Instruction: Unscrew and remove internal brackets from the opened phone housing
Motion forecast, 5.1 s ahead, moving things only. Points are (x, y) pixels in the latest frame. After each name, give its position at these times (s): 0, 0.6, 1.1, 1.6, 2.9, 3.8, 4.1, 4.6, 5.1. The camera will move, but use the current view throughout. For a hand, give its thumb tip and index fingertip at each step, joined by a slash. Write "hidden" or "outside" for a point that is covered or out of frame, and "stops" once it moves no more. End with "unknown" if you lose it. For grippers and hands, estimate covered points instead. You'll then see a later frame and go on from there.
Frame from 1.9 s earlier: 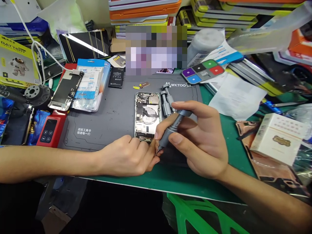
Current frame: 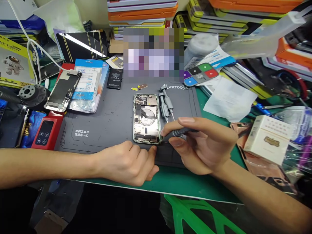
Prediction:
gray precision screwdriver: (179, 133) (176, 134) (176, 137) (183, 129) (182, 139) (179, 142) (179, 142) (178, 141) (177, 140)
left hand: (156, 169)/(153, 147) (156, 168)/(154, 148) (157, 168)/(154, 147) (156, 168)/(153, 148) (158, 167)/(151, 150) (156, 164)/(147, 153) stops
right hand: (170, 139)/(181, 121) (165, 140)/(173, 121) (171, 143)/(178, 129) (171, 135)/(187, 115) (182, 147)/(196, 123) (179, 150)/(191, 126) (180, 150)/(190, 126) (179, 148)/(189, 126) (177, 149)/(184, 127)

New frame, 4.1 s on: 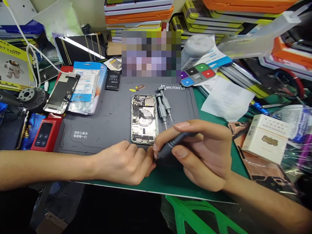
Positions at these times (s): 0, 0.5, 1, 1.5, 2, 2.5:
left hand: (154, 164)/(145, 154) (155, 165)/(146, 153) (155, 166)/(146, 153) (156, 166)/(145, 153) (156, 167)/(150, 150) (155, 165)/(152, 147)
right hand: (175, 151)/(182, 128) (175, 149)/(182, 127) (173, 150)/(177, 128) (172, 149)/(176, 126) (179, 145)/(188, 120) unknown

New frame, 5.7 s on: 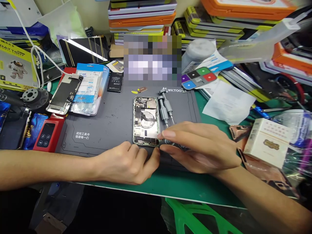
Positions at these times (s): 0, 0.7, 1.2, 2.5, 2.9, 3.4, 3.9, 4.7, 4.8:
gray precision screwdriver: hidden (169, 142) (175, 143) (172, 98) (176, 100) (183, 101) (181, 108) (178, 102) (185, 98)
gray precision screwdriver: (168, 105) (168, 105) (168, 105) (168, 105) (171, 106) (181, 105) hidden hidden hidden

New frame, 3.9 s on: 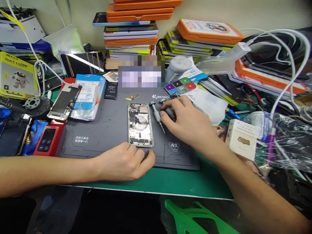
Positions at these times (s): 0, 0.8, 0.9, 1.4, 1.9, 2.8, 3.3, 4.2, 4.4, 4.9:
gray precision screwdriver: (170, 112) (165, 107) (171, 104) (174, 97) (175, 98) (176, 93) (203, 84) (143, 123) (142, 122) (141, 120)
gray precision screwdriver: (157, 115) (157, 116) (159, 115) (160, 103) (160, 103) (161, 105) (177, 102) stops
right hand: (161, 112)/(164, 108) (167, 107)/(168, 91) (170, 105)/(170, 89) (175, 100)/(184, 79) (177, 101)/(185, 79) (168, 99)/(182, 78) (189, 92)/(212, 67) (140, 130)/(148, 107) (139, 130)/(143, 108) (136, 130)/(140, 109)

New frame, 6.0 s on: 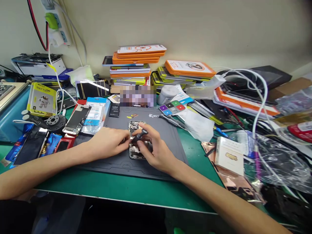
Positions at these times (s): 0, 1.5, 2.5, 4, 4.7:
gray precision screwdriver: (139, 136) (145, 134) (142, 139) (148, 132) (147, 135)
left hand: (129, 140)/(124, 141) (129, 144)/(126, 143) (131, 143)/(126, 142) (132, 145)/(131, 145) (133, 145)/(131, 144)
right hand: (141, 144)/(140, 124) (143, 142)/(147, 123) (145, 146)/(144, 128) (145, 139)/(150, 119) (144, 142)/(149, 123)

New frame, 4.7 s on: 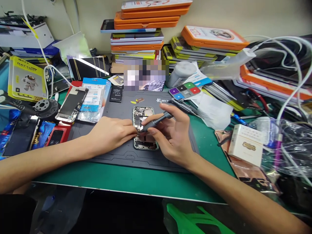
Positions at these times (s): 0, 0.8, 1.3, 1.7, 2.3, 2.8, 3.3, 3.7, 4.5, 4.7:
gray precision screwdriver: (156, 122) (157, 118) (160, 118) (164, 117) (164, 117) (162, 120) (158, 128) (152, 131) (148, 134) (150, 134)
small metal bracket: (138, 129) (138, 129) (139, 129) (131, 125) (121, 120) stops
left hand: (137, 134)/(134, 133) (136, 134)/(134, 134) (136, 132)/(133, 133) (133, 133)/(131, 136) (120, 116)/(117, 117) (116, 116)/(120, 118) (123, 113)/(123, 113) (131, 133)/(121, 135) stops
right hand: (151, 131)/(160, 107) (151, 126)/(160, 103) (155, 125)/(166, 101) (158, 124)/(170, 101) (157, 125)/(170, 102) (156, 128)/(167, 104) (151, 136)/(164, 114) (147, 138)/(152, 119) (149, 143)/(146, 126) (150, 144)/(152, 124)

